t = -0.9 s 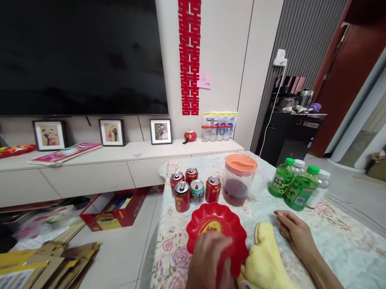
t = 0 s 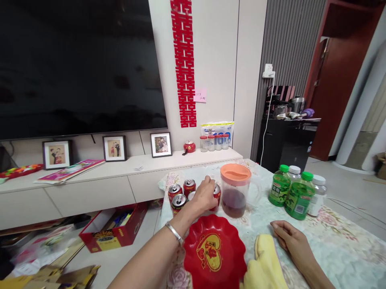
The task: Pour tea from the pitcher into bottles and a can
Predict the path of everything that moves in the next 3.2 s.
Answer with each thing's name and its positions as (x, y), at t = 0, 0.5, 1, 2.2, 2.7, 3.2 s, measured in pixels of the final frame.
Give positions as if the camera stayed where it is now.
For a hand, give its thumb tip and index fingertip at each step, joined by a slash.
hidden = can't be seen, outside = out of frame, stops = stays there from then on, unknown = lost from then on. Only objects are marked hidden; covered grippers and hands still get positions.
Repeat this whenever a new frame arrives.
red drink can: (214, 198) (211, 231) (210, 235) (210, 232) (208, 235) (210, 237)
clear pitcher with orange lid: (235, 190) (235, 190) (235, 190) (244, 216) (235, 223) (225, 230)
left hand: (213, 200)/(216, 189) (210, 236)/(212, 222) (212, 245)/(212, 219) (216, 248)/(207, 216) (207, 251)/(205, 217) (216, 258)/(209, 221)
right hand: (271, 223)/(271, 227) (270, 223)/(271, 227) (269, 201)/(269, 199) (277, 197)/(301, 214) unknown

